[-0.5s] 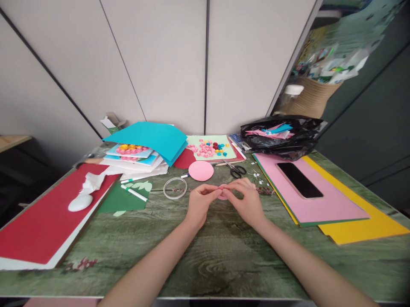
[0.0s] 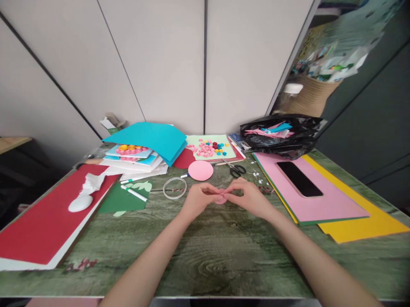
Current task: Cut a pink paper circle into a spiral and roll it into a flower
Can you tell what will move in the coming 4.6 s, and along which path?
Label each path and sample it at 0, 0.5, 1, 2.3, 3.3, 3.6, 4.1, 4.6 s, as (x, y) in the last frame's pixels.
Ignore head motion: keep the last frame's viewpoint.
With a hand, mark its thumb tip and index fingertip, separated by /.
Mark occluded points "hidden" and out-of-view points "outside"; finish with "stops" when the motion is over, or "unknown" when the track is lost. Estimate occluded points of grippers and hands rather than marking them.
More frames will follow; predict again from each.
left hand: (224, 198)/(221, 194) (222, 192)/(219, 189) (223, 197)/(225, 197) (224, 196)/(224, 194) (224, 195)/(223, 188) (222, 189)/(224, 189) (223, 191)/(223, 192) (220, 189)/(221, 190)
right hand: (224, 195)/(222, 196) (223, 190)/(221, 189) (226, 196)/(222, 194) (227, 194)/(225, 194) (227, 194)/(224, 192) (228, 190)/(227, 191) (230, 191)/(224, 187) (241, 194)/(229, 189)

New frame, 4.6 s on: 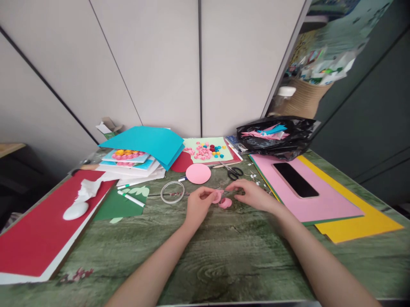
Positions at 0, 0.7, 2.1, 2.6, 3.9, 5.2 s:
left hand: (217, 193)/(218, 193) (216, 190)/(214, 191) (218, 199)/(215, 188) (224, 200)/(217, 190) (217, 194)/(213, 184) (218, 195)/(212, 186)
right hand: (239, 196)/(227, 192) (227, 206)/(224, 205) (223, 210)/(226, 207) (221, 200)/(223, 199) (223, 195)/(220, 193) (220, 194)/(219, 193)

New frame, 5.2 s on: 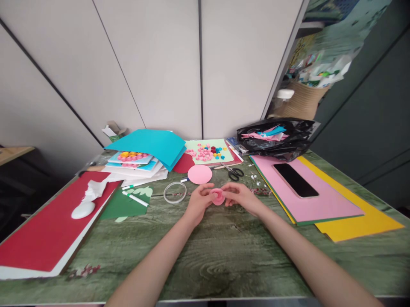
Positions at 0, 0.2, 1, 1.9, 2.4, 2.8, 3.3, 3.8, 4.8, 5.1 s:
thin wooden stick: hidden hidden hidden hidden hidden (243, 154) (242, 199) (236, 207) stops
right hand: (221, 193)/(220, 193) (222, 193)/(221, 193) (244, 175)/(240, 174) (231, 165)/(230, 166) (231, 165)/(231, 165) (244, 161)/(246, 158) (230, 199)/(226, 199) (230, 204)/(224, 203) (228, 205)/(225, 206) (227, 206)/(224, 206)

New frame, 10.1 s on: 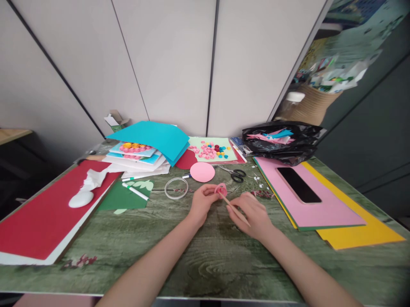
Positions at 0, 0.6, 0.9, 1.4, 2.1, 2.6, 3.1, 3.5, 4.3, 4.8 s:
right hand: (231, 208)/(230, 210) (232, 207)/(228, 204) (232, 205)/(226, 203) (232, 206)/(231, 207) (232, 206)/(226, 203) (231, 206)/(229, 206) (229, 207)/(229, 210) (228, 209)/(222, 207) (229, 208)/(224, 206) (230, 207)/(227, 210)

